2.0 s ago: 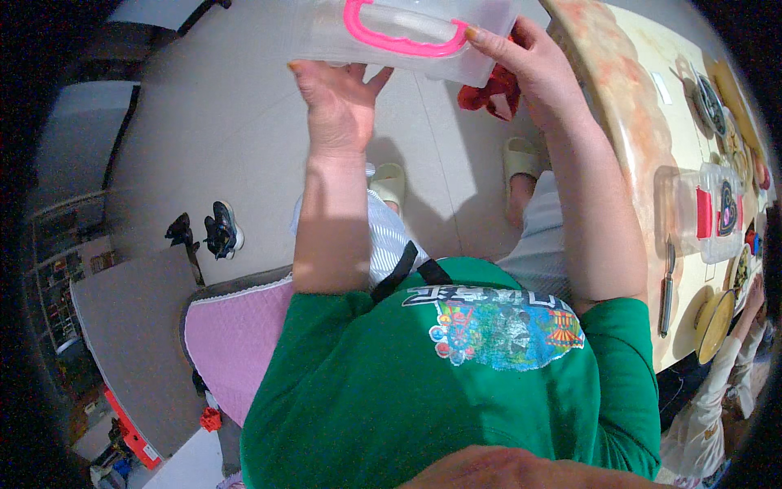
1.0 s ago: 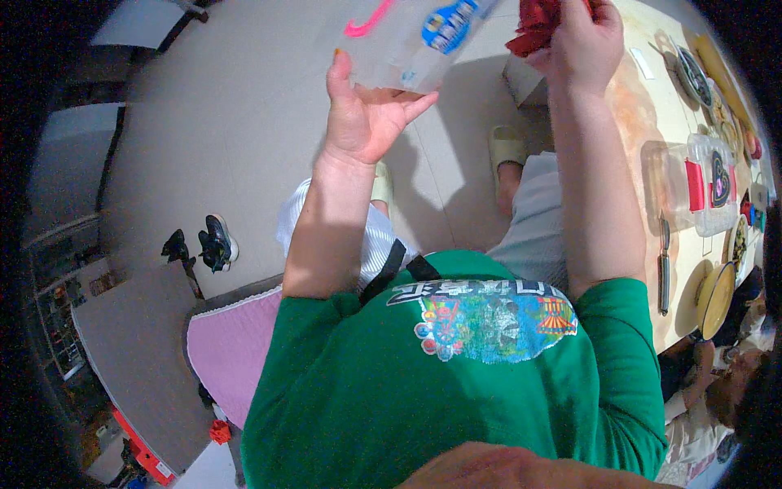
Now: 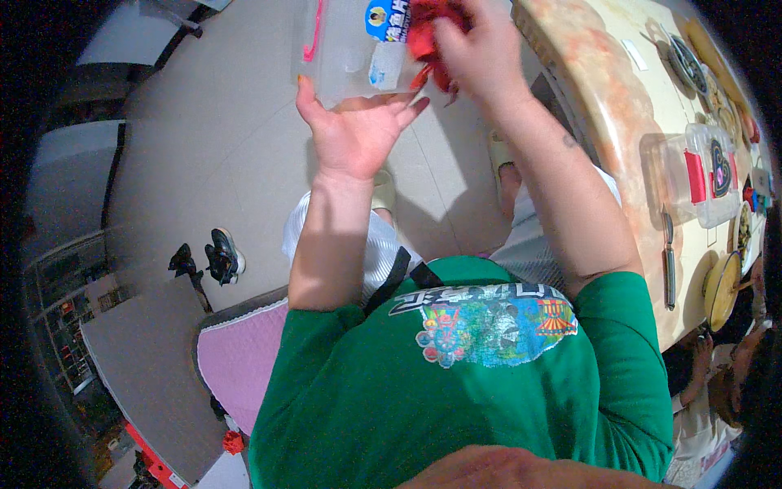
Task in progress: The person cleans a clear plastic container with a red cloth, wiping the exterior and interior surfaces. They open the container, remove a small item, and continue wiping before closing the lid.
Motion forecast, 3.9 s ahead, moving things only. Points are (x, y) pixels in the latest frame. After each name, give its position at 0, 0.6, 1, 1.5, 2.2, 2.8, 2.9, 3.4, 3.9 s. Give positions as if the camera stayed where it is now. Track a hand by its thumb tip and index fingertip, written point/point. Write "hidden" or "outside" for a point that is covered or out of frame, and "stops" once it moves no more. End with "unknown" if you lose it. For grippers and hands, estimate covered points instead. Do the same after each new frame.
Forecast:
clear plastic container with pink handle: (364, 43) (369, 43) (388, 38) (392, 59) (395, 64) (400, 65) (386, 64) stops
red cloth: (430, 39) (446, 54) (453, 83) (465, 68) (409, 27) (419, 34) (397, 49) (402, 51) (393, 51)
left hand: (296, 77)/(379, 47) (344, 76)/(362, 49) (387, 92)/(336, 35) (345, 75)/(352, 60) (403, 82)/(343, 57) (412, 82)/(357, 59) (392, 76)/(343, 58) (397, 78)/(347, 57) (410, 87)/(361, 59)
right hand: (439, 23)/(430, 4) (452, 16)/(446, 13) (427, 24)/(434, 25) (422, 47)/(437, 21) (422, 37)/(414, 23) (423, 45)/(417, 32) (409, 70)/(404, 56) stops

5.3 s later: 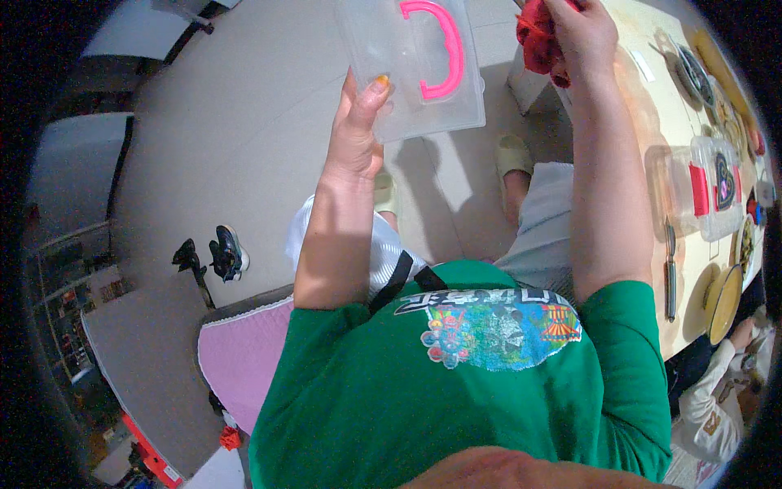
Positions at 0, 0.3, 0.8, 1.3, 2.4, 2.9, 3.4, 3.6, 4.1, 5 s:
clear plastic container with pink handle: (413, 64) (415, 62) (374, 59) (394, 63) (372, 57) (372, 54) (367, 58) (379, 66) (354, 56) (372, 63)
red cloth: (541, 43) (511, 42) (418, 56) (498, 52) (445, 62) (443, 59) (502, 47) (469, 45) (464, 66) (423, 43)
left hand: (393, 85)/(373, 54) (383, 78)/(373, 60) (359, 75)/(340, 58) (320, 71)/(384, 42) (314, 80)/(379, 42) (310, 81)/(371, 45) (283, 87)/(351, 35) (307, 89)/(362, 47) (273, 94)/(342, 34) (319, 87)/(356, 55)
right hand: outside outside (432, 81)/(418, 50) (494, 6)/outside (439, 44)/(439, 26) (436, 43)/(436, 27) outside (467, 24)/(462, 1) (448, 29)/(439, 21) (430, 61)/(430, 28)

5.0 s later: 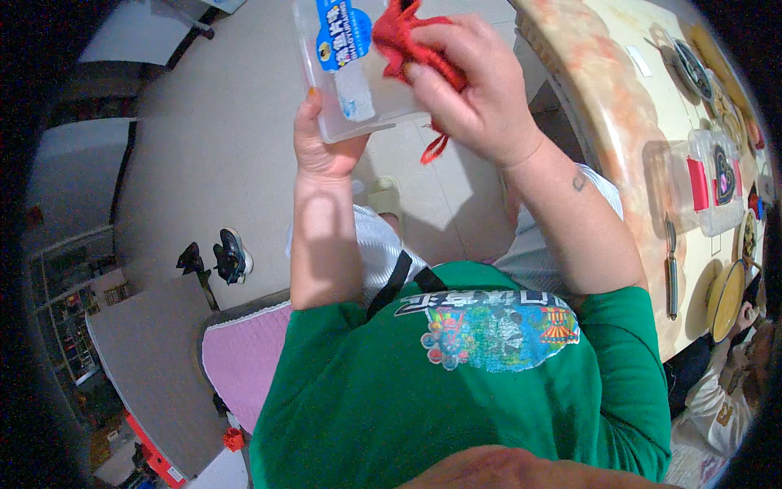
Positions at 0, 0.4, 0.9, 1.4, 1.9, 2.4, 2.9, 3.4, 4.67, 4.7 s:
clear plastic container with pink handle: (364, 67) (413, 68) (426, 80) (386, 72) (378, 69) (392, 72) (403, 71) (412, 74) (452, 162) (452, 162)
red cloth: (409, 46) (481, 51) (493, 57) (480, 61) (439, 31) (435, 35) (471, 56) (493, 85) (522, 94) (519, 95)
left hand: (312, 93)/(350, 60) (358, 102)/(375, 68) (393, 117)/(410, 82) (322, 100)/(357, 64) (347, 98)/(371, 66) (400, 97)/(346, 56) (417, 109)/(355, 50) (412, 122)/(399, 50) (428, 151)/(405, 150) (429, 155)/(403, 154)
right hand: (416, 64)/(416, 31) (460, 9)/(463, 3) outside (463, 4)/outside (453, 18)/outside (437, 42)/(443, 19) (462, 9)/(466, 5) (434, 60)/(471, 50) (474, 17)/(483, 23) (470, 20)/(481, 26)

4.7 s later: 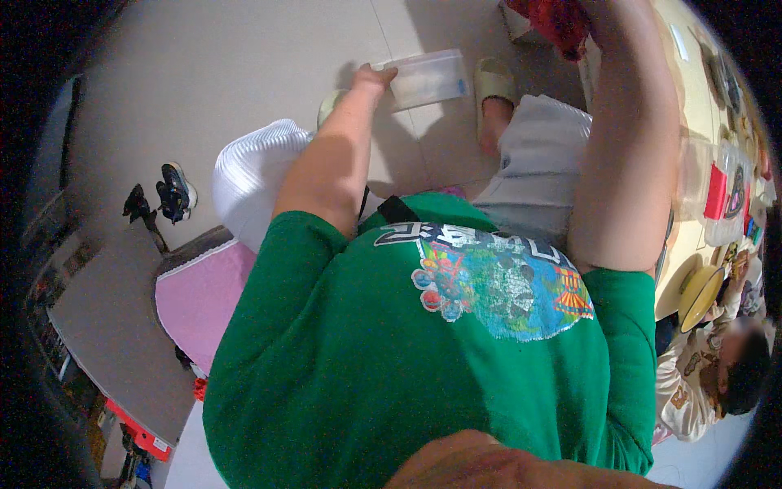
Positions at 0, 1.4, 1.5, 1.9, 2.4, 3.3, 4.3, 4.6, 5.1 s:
clear plastic container with pink handle: (424, 79) (436, 135) (437, 132) (428, 126) (411, 77) outside outside outside outside
red cloth: (553, 23) (451, 50) (451, 47) (421, 11) outside outside outside hidden outside
left hand: (397, 69)/(367, 66) (426, 127)/(428, 123) (424, 125)/(427, 122) (412, 119)/(415, 114) (408, 73)/(382, 61) outside outside outside outside
right hand: outside outside outside (395, 7)/outside outside outside unknown

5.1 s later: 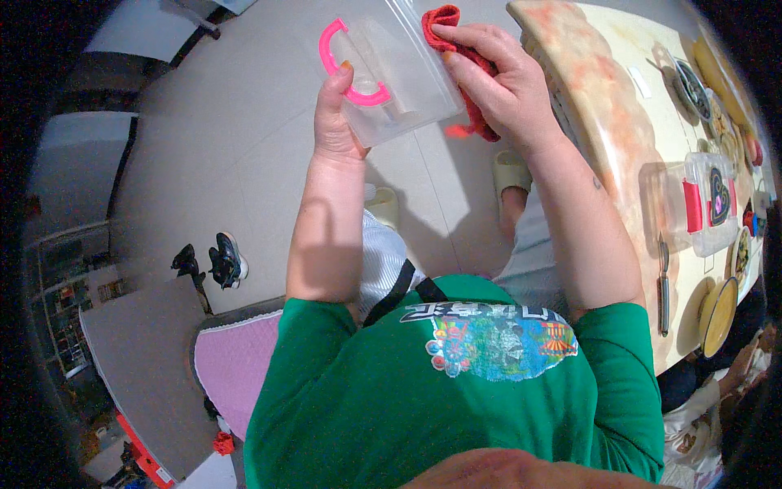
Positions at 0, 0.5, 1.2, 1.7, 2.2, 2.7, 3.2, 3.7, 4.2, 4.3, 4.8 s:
clear plastic container with pink handle: (385, 67) (413, 71) (397, 75) (419, 86) (381, 71) (365, 66) (386, 66) (398, 69) (386, 71) (390, 76) (379, 67)
red cloth: (458, 59) (481, 64) (494, 63) (480, 66) (451, 76) (441, 87) (412, 64) (416, 70) (408, 85) (412, 77) (501, 63)
left hand: (352, 68)/(374, 45) (381, 75)/(401, 55) (367, 77)/(386, 57) (394, 89)/(402, 63) (370, 72)/(374, 53) (343, 64)/(352, 49) (375, 63)/(353, 46) (408, 76)/(371, 44) (396, 75)/(360, 43) (400, 79)/(365, 46) (330, 55)/(370, 40)
right hand: (455, 58)/(443, 32) (467, 50)/(461, 35) (487, 34)/(485, 29) (473, 35)/(478, 20) (445, 59)/(455, 44) (435, 78)/(443, 59) (427, 85)/(427, 64) (418, 96)/(421, 81) (419, 102)/(418, 89) (429, 99)/(428, 81) (515, 13)/(509, 2)

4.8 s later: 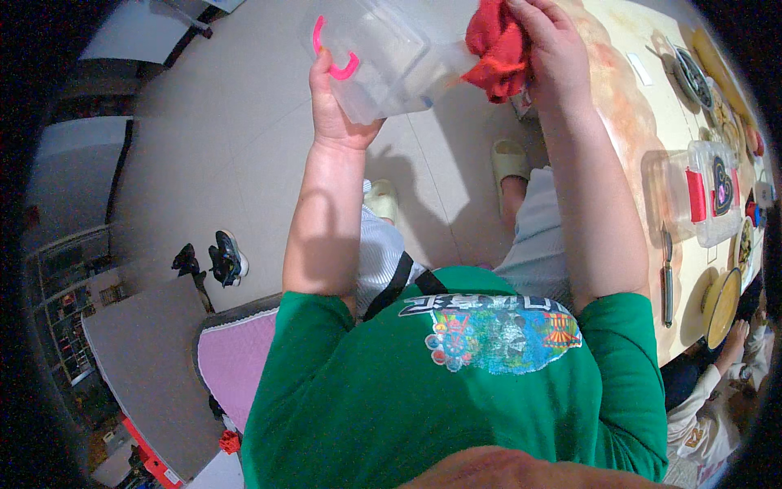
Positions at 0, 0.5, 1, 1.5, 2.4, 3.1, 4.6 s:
clear plastic container with pink handle: (373, 59) (429, 74) (364, 50) (397, 48) (345, 50) (373, 46) (366, 41)
red cloth: (497, 51) (494, 33) (496, 54) (453, 42) (388, 65) (502, 32) (453, 54)
left hand: (322, 49)/(363, 32) (374, 69)/(406, 48) (304, 51)/(345, 32) (361, 55)/(415, 43) (314, 58)/(389, 35) (310, 58)/(360, 31) (313, 56)/(357, 36)
right hand: (510, 0)/outside (481, 24)/outside (495, 6)/outside (450, 22)/outside (402, 90)/(395, 28) outside (441, 56)/(431, 40)

